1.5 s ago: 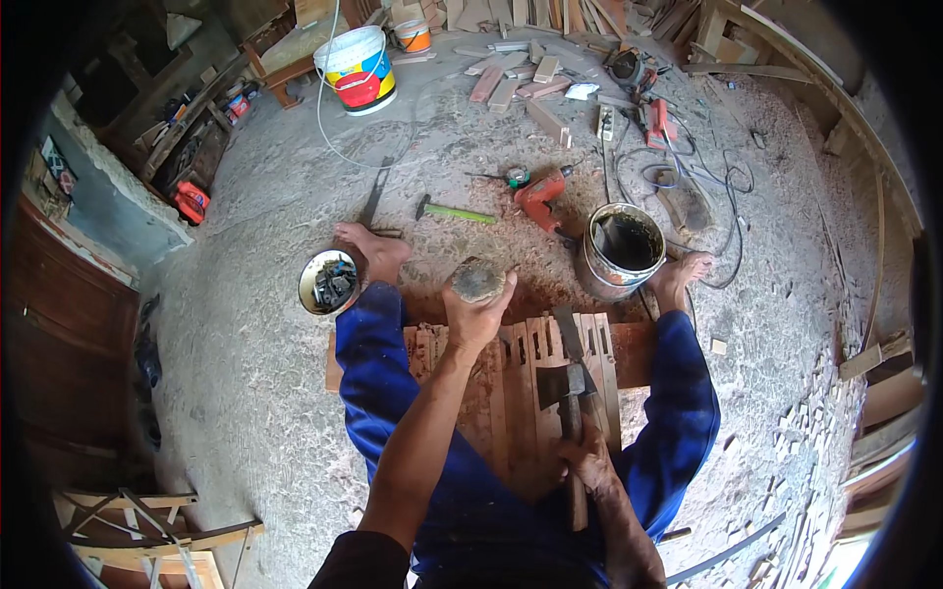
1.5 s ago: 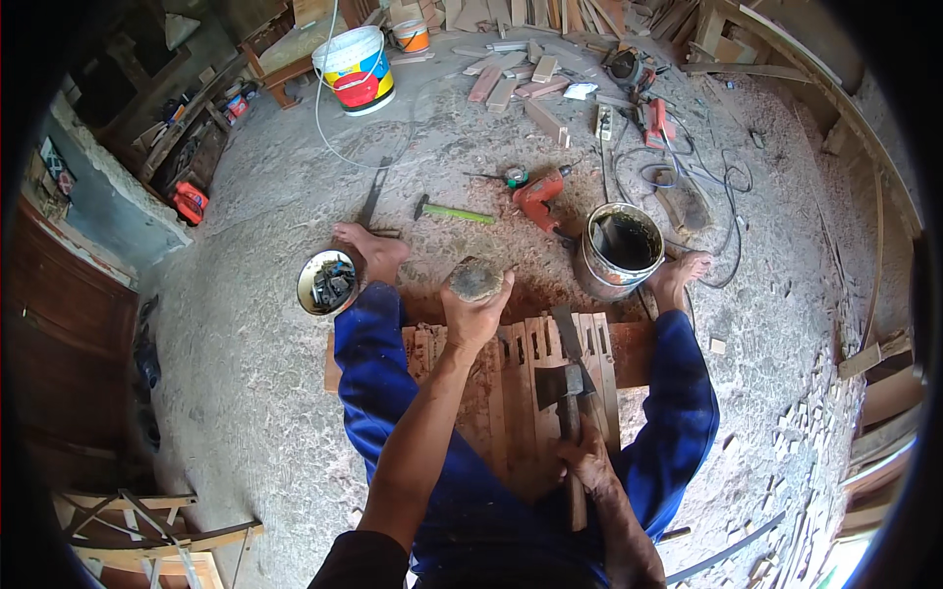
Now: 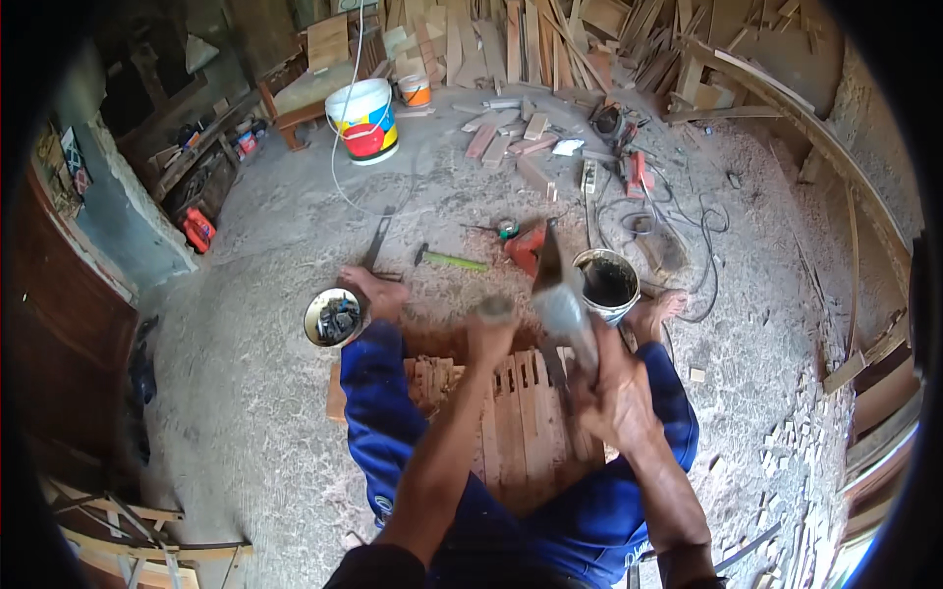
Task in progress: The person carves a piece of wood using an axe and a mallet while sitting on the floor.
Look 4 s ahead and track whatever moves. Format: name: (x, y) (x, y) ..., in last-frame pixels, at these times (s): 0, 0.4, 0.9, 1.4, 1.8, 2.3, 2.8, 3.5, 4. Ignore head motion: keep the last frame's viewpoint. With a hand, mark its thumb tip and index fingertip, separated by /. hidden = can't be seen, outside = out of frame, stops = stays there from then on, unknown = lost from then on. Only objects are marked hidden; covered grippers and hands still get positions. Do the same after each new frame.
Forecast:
hand axe with wooden handle: (578, 336) (524, 329) (560, 385) (555, 471) (566, 353) (589, 416) (578, 400) (607, 335) (565, 349)
chisel with thick round wooden handle: (495, 315) (477, 296) (483, 310) (378, 271) (468, 325) (485, 329) (494, 331) (499, 350) (495, 354)
left hand: (512, 315)/(509, 307) (501, 296)/(501, 294) (494, 279)/(492, 273) (431, 267)/(383, 228) (493, 325)/(480, 309) (515, 322)/(505, 336) (519, 315)/(507, 318) (528, 343)/(518, 339) (524, 358)/(517, 349)
right hand: (587, 376)/(588, 315) (552, 367)/(542, 314) (572, 407)/(562, 371) (579, 470)/(567, 460) (558, 379)/(566, 366) (566, 440)/(573, 431) (560, 426)/(572, 398) (584, 382)/(604, 304) (579, 408)/(577, 346)

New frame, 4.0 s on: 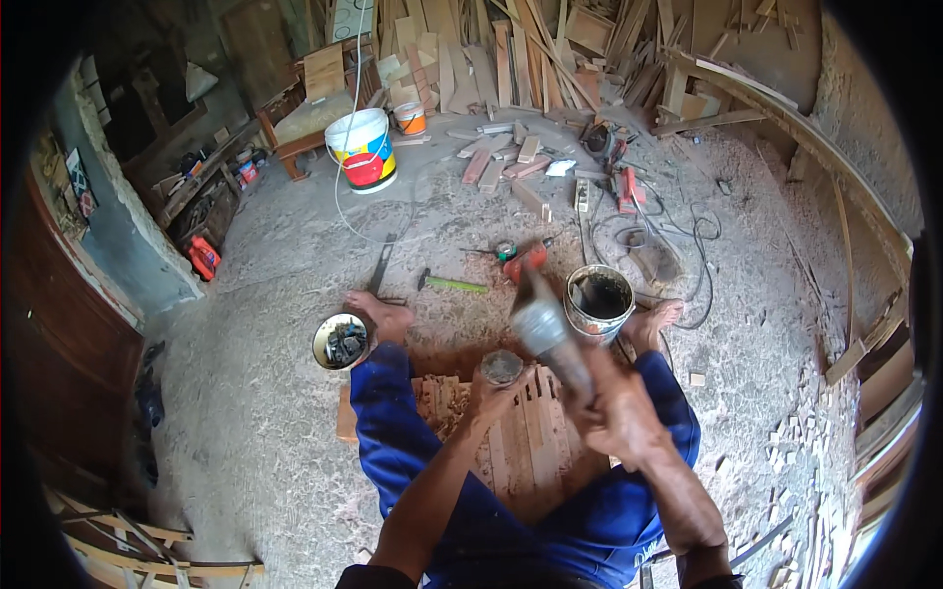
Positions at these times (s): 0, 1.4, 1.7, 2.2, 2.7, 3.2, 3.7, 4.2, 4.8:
hand axe with wooden handle: (563, 356) (544, 450) (602, 429) (589, 426) (586, 423) (533, 357) (525, 305) (505, 293) (607, 384)
chisel with thick round wooden handle: (501, 370) (510, 433) (506, 402) (482, 337) (506, 333) (510, 392) (507, 353) (492, 357) (510, 331)
left hand: (529, 372)/(522, 364) (528, 465)/(532, 456) (536, 386)/(522, 381) (514, 325)/(501, 335) (531, 322)/(523, 331) (526, 348)/(523, 335) (518, 315)/(517, 318) (498, 309)/(494, 311) (525, 317)/(519, 315)
right hand: (580, 410)/(574, 352) (512, 480)/(528, 458) (569, 450)/(582, 427) (563, 453)/(576, 430) (564, 449)/(574, 423) (572, 372)/(551, 337) (554, 322)/(543, 300) (539, 315)/(530, 301) (593, 407)/(606, 382)

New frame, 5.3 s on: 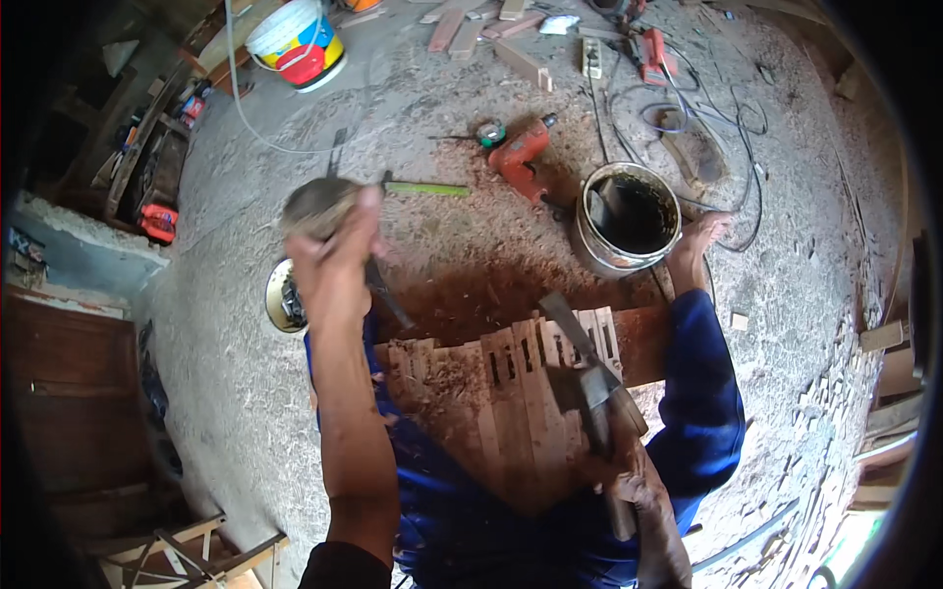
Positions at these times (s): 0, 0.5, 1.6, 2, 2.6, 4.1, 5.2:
hand axe with wooden handle: (600, 424) (550, 370) (584, 407) (568, 392) (575, 453) (538, 373) (594, 451)
chisel with thick round wooden handle: (339, 236) (309, 376) (478, 357) (482, 353) (468, 409) (315, 450) (426, 382)
left hand: (372, 193)/(369, 200) (342, 349)/(321, 343) (519, 355)/(506, 357) (517, 359)/(503, 339) (511, 393)/(489, 395) (344, 418)/(334, 418) (471, 364)/(462, 384)
right hand: (583, 463)/(592, 425) (563, 385)/(550, 366) (564, 443)/(579, 386) (591, 443)/(570, 422) (575, 484)/(572, 455) (520, 380)/(534, 373) (575, 481)/(588, 452)

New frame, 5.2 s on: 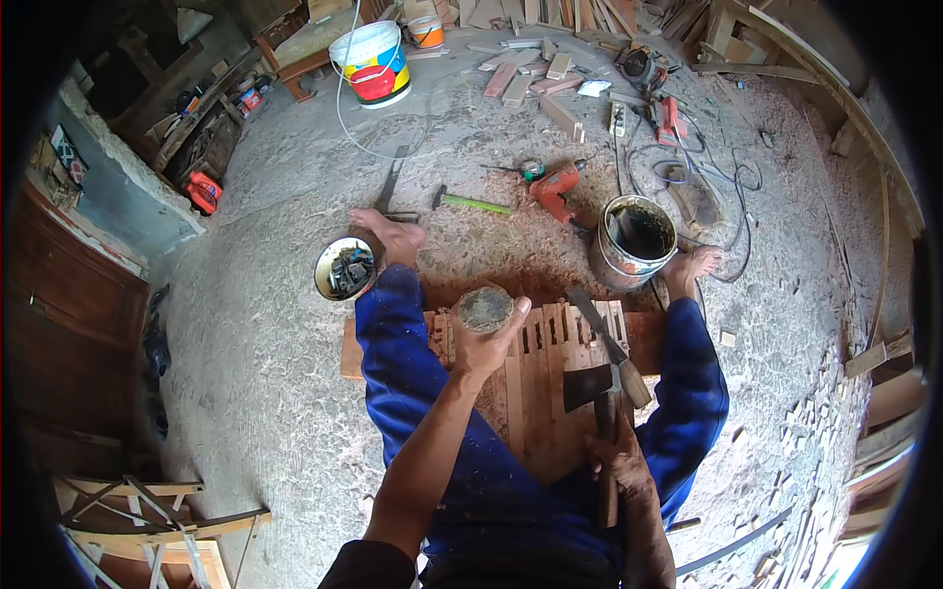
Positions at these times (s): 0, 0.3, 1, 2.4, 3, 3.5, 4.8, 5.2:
hand axe with wooden handle: (604, 415) (596, 415) (593, 361) (570, 377) (577, 406) (578, 404) (512, 281) (511, 230)
chisel with thick round wooden handle: (486, 312) (505, 316) (492, 301) (452, 324) (490, 288) (494, 284) (486, 306) (486, 265)
left hand: (524, 300)/(514, 318) (540, 310)/(525, 321) (523, 295)/(510, 294) (485, 304)/(476, 318) (524, 277)/(512, 280) (522, 275)/(511, 279) (511, 266)/(502, 253) (515, 257)/(510, 257)
right hand: (587, 440)/(597, 419) (582, 439)/(591, 424) (565, 395)/(584, 344) (564, 405)/(572, 355) (562, 428)/(566, 414) (564, 429)/(567, 413) (565, 306)/(530, 253) (562, 269)/(529, 222)

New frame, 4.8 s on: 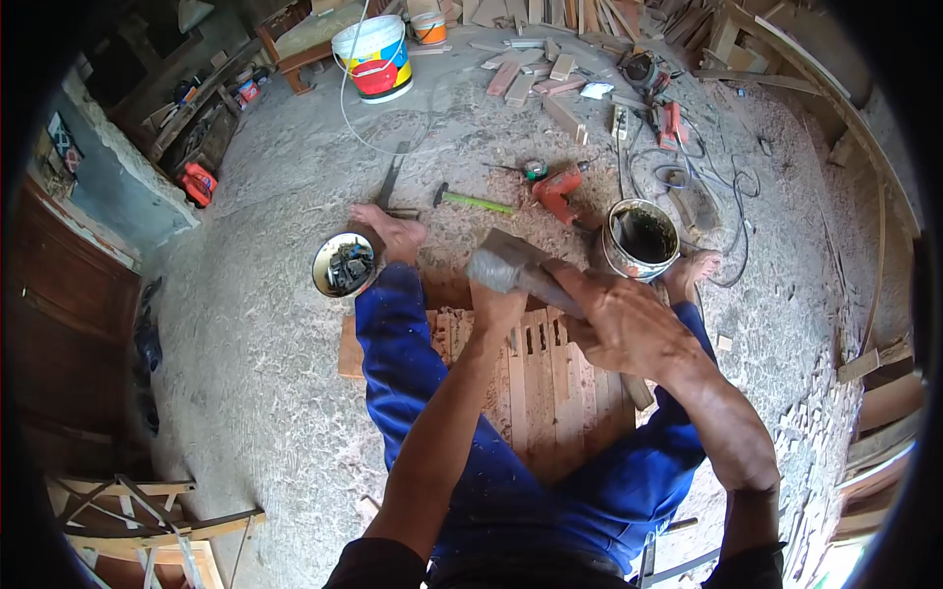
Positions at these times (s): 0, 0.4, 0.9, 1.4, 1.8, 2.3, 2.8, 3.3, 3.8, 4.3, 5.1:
hand axe with wooden handle: (539, 283) (540, 231) (605, 303) (610, 312) (610, 318) (605, 309) (560, 237) (540, 224) (564, 109) (569, 84) (568, 415)
chisel with thick round wooden handle: (504, 306) (507, 266) (523, 337) (514, 287) (511, 284) (518, 276) (499, 273) (504, 268) (511, 263) (510, 257) (455, 373)
left hand: (531, 267)/(522, 254) (536, 258)/(530, 258) (548, 325)/(534, 322) (548, 280)/(534, 291) (546, 275)/(534, 283) (545, 275)/(538, 268) (531, 262)/(524, 259) (534, 267)/(531, 256) (533, 258)/(526, 249) (530, 251)/(527, 248) (503, 338)/(482, 342)
right hand: (590, 309)/(559, 256) (587, 273)/(558, 225) (605, 344)/(605, 290) (593, 351)/(599, 314) (596, 355)/(602, 316) (601, 348)/(604, 299) (601, 283)/(579, 213) (597, 282)/(569, 233) (593, 209)/(571, 147) (594, 166)/(583, 105) (591, 414)/(574, 402)

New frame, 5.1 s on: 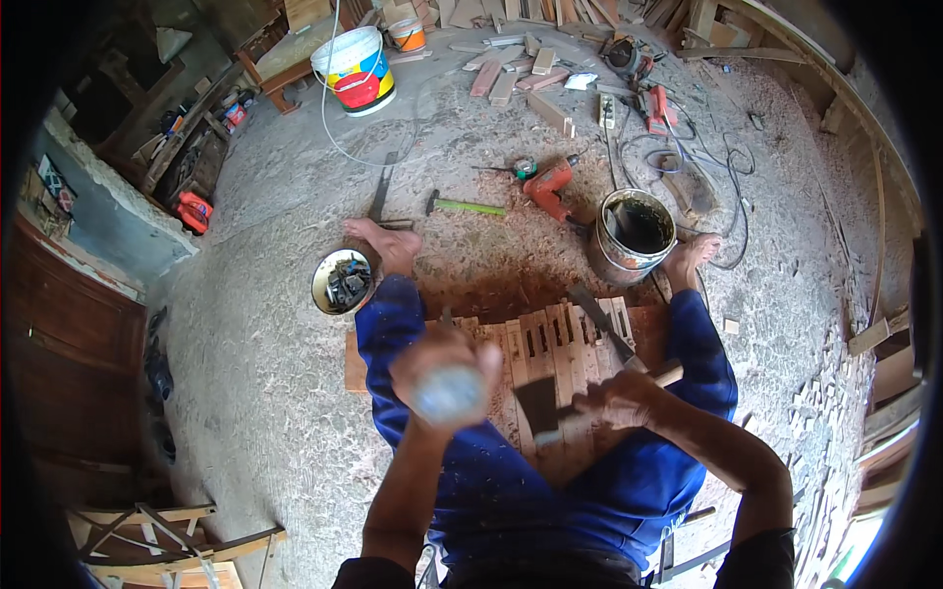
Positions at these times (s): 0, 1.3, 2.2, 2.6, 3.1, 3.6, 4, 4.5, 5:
hand axe with wooden handle: (575, 412) (598, 305) (545, 338) (599, 378) (590, 391) (593, 391) (592, 391) (603, 369) (554, 253)
chisel with thick round wooden handle: (448, 386) (505, 315) (504, 342) (521, 335) (489, 308) (497, 286) (502, 284) (489, 286) (495, 277)
left hand: (494, 346)/(473, 353) (539, 304)/(530, 309) (545, 340)/(530, 311) (551, 315)/(536, 319) (530, 289)/(517, 298) (531, 271)/(521, 291) (532, 266)/(524, 281) (529, 272)/(517, 279) (528, 276)/(512, 257)
right hand: (598, 410)/(580, 399) (599, 370)/(608, 292) (599, 371)/(592, 329) (578, 409)/(586, 382) (580, 414)/(580, 392) (581, 415)/(581, 392) (582, 415)/(581, 393) (588, 402)/(597, 368) (599, 319)/(578, 244)

